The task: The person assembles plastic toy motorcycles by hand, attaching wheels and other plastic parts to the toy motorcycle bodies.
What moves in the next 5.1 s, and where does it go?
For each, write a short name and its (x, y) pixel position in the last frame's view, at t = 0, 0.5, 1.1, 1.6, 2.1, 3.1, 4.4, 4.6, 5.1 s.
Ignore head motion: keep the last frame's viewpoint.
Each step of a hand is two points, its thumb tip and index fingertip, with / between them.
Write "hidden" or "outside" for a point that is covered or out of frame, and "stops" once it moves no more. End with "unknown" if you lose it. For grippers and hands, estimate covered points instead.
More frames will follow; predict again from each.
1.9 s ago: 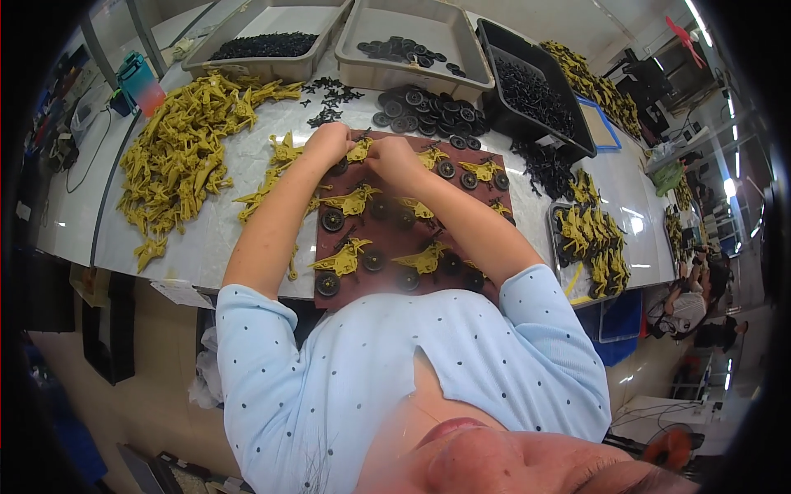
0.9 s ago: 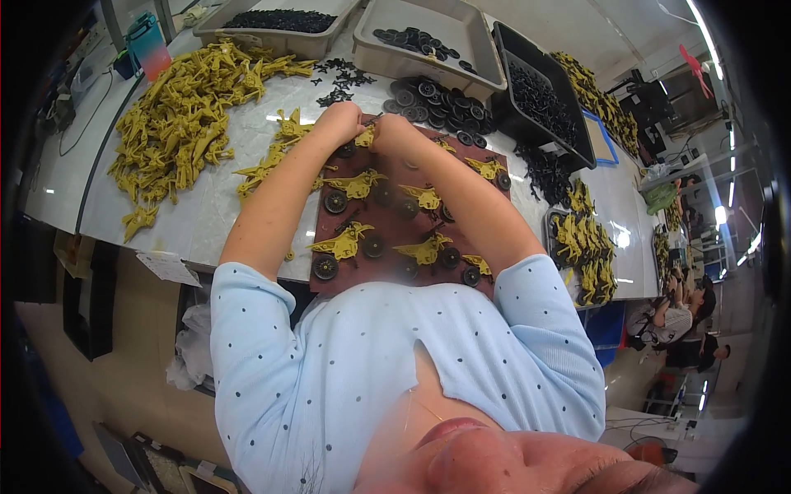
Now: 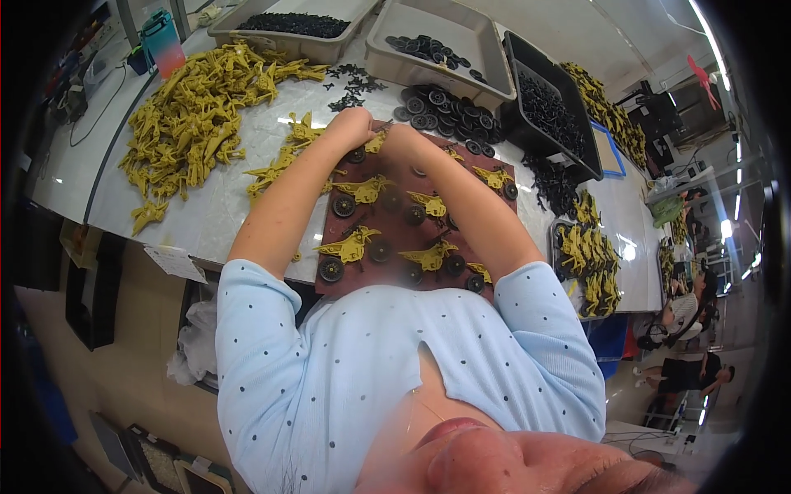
yellow motorcycle body half: hidden hidden hidden hidden (318, 141) (354, 245) (353, 247) stops
left hand: (372, 139)/(363, 134) (346, 72)/(346, 82) (309, 137)/(305, 116) (297, 95)/(295, 76) (303, 132)/(297, 135) (344, 264)/(342, 239) stops
right hand: (381, 154)/(387, 156) (415, 167)/(419, 171) (463, 223)/(460, 221) (457, 231)/(455, 229) (399, 189)/(393, 175) (363, 247)/(372, 224) (361, 240)/(370, 224) (366, 245)/(366, 225) (372, 257)/(350, 236)

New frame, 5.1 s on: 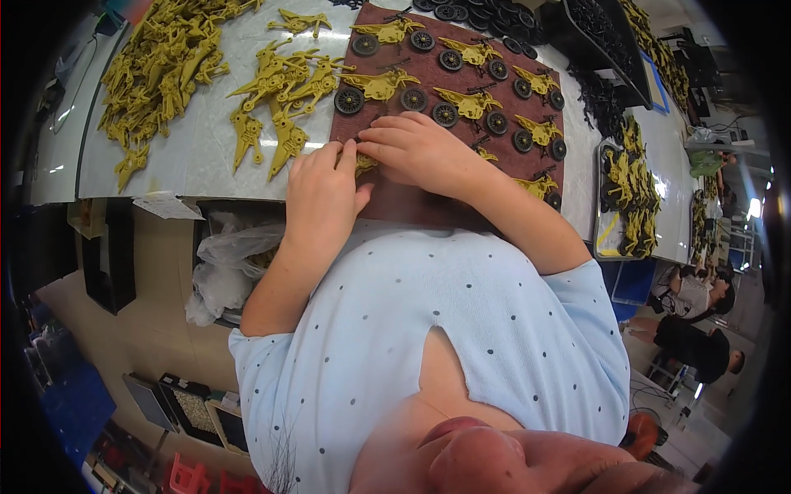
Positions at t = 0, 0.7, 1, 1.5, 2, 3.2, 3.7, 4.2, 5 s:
yellow toy motorcycle: (365, 161) (360, 156) (355, 146) (355, 139) (366, 151) (386, 148) (373, 160) (375, 154) (376, 153)
left hand: (357, 181)/(353, 146) (356, 165)/(350, 143) (355, 157)/(347, 136) (356, 150)/(346, 143) (356, 169)/(354, 146) (376, 184)/(372, 145) (363, 172)/(353, 146) (334, 146)/(343, 141) (320, 145)/(344, 139)
right hand: (392, 167)/(364, 143) (377, 154)/(363, 141) (372, 144)/(360, 133) (369, 140)/(359, 129) (384, 164)/(372, 130) (405, 154)/(391, 129) (401, 167)/(390, 133) (438, 132)/(401, 156) (443, 165)/(418, 191)

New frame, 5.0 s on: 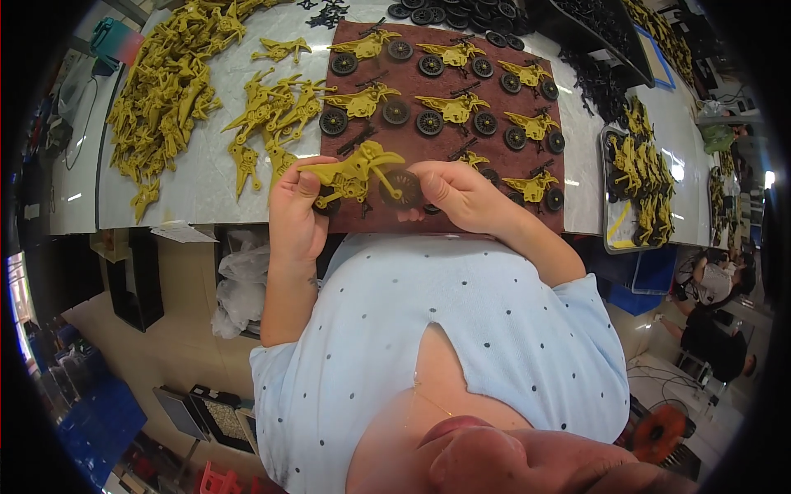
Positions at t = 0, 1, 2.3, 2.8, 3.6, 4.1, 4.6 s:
yellow motorcycle body half: hidden hidden (262, 93) (265, 81) (463, 172) stops
left hand: (304, 172)/(330, 161) (337, 177)/(329, 178) (298, 124)/(279, 104) (281, 99)/(272, 91) (446, 196)/(453, 163) (443, 196)/(446, 166) (445, 195)/(445, 169)
right hand: (417, 178)/(401, 204) (390, 191)/(390, 145) (434, 166)/(435, 155) (444, 164)/(445, 152) (476, 173)/(483, 153) (472, 175)/(482, 154) (458, 179)/(479, 153)

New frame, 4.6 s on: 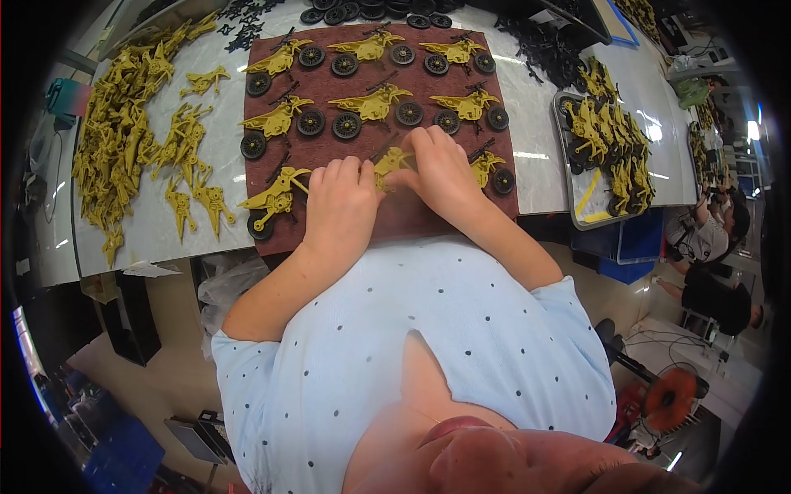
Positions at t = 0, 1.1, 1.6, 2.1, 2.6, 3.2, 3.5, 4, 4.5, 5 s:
yellow toy motorcycle: (388, 169) (376, 173) (367, 162) (365, 151) (362, 154) (371, 153) (384, 168) (364, 161) (355, 167) (355, 158)
left hand: (378, 197)/(372, 170) (372, 186)/(369, 165) (367, 175)/(366, 149) (362, 159)/(363, 144) (366, 165)/(363, 145) (360, 165)/(359, 150) (370, 183)/(369, 154) (337, 184)/(334, 128) (340, 184)/(335, 154) (329, 164)/(335, 153)
right hand: (391, 178)/(411, 146) (401, 177)/(383, 156) (390, 160)/(382, 147) (376, 158)/(375, 139) (376, 163)/(376, 144) (389, 166)/(379, 129) (400, 173)/(386, 145) (407, 168)/(388, 159) (392, 173)/(389, 126) (375, 167)/(376, 147)

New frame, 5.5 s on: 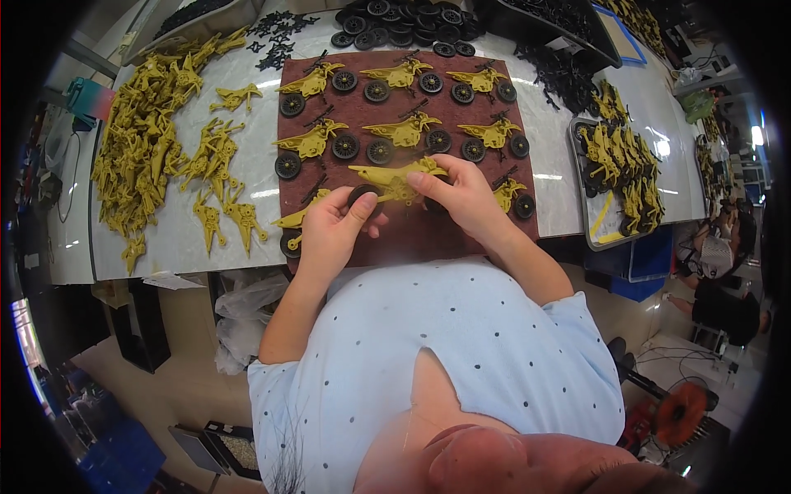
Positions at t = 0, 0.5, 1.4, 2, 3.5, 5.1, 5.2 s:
yellow toy motorcycle: (398, 180) (414, 183) (398, 201) stops
yellow toy motorcycle: (507, 194) (507, 194) (513, 197) (517, 198) (506, 194) (536, 215) (531, 217)
yellow motorcycle body half: (208, 219) (208, 219) (242, 185) (516, 196) (504, 194) hidden hidden
left hand: (372, 198)/(377, 197) (253, 225)/(226, 221) (261, 198)/(229, 174) (493, 218)/(501, 187) (479, 215)/(484, 182) (505, 229)/(523, 203) (502, 228)/(523, 201)
right hand: (411, 178)/(406, 176) (430, 172)/(429, 174) (459, 168)/(462, 153) (518, 186)/(520, 174) (513, 208)/(505, 186) (515, 229)/(538, 194) (512, 227)/(526, 194)

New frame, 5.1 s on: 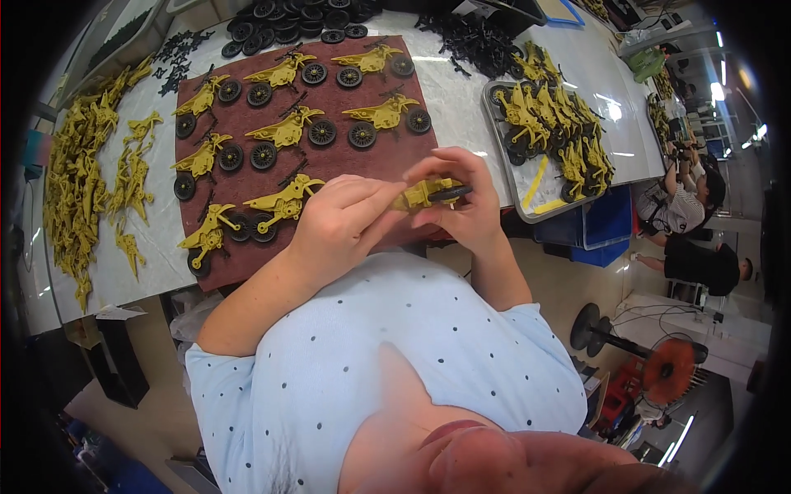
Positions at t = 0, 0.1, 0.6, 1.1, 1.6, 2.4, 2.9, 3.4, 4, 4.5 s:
yellow toy motorcycle: (211, 230) (211, 230) (211, 230) (211, 230) (211, 230) (211, 230) (219, 227) (206, 214) (296, 210) (594, 179)
yellow toy motorcycle: (285, 201) (285, 201) (285, 201) (285, 201) (285, 201) (285, 201) (285, 201) (287, 215) (325, 204) (599, 182)
yellow toy motorcycle: (418, 195) (412, 198) (385, 178) (341, 189) (325, 193) (326, 171) (306, 193) (301, 197) (329, 191) (595, 180)
left hand: (394, 217)/(405, 184) (389, 216)/(403, 182) (353, 206)/(369, 177) (340, 212)/(317, 149) (306, 192)/(304, 183) (210, 219)/(198, 199) (230, 247)/(202, 213) (224, 238)/(192, 192) (305, 235)/(291, 162) (259, 191)/(268, 161)
right hand: (410, 214)/(430, 170) (408, 212)/(416, 173) (407, 182)/(414, 135) (378, 195)/(372, 158) (347, 176)/(340, 169) (340, 151)/(338, 157) (310, 186)/(330, 171) (296, 199)/(317, 160) (312, 213)/(312, 172) (584, 180)/(590, 178)

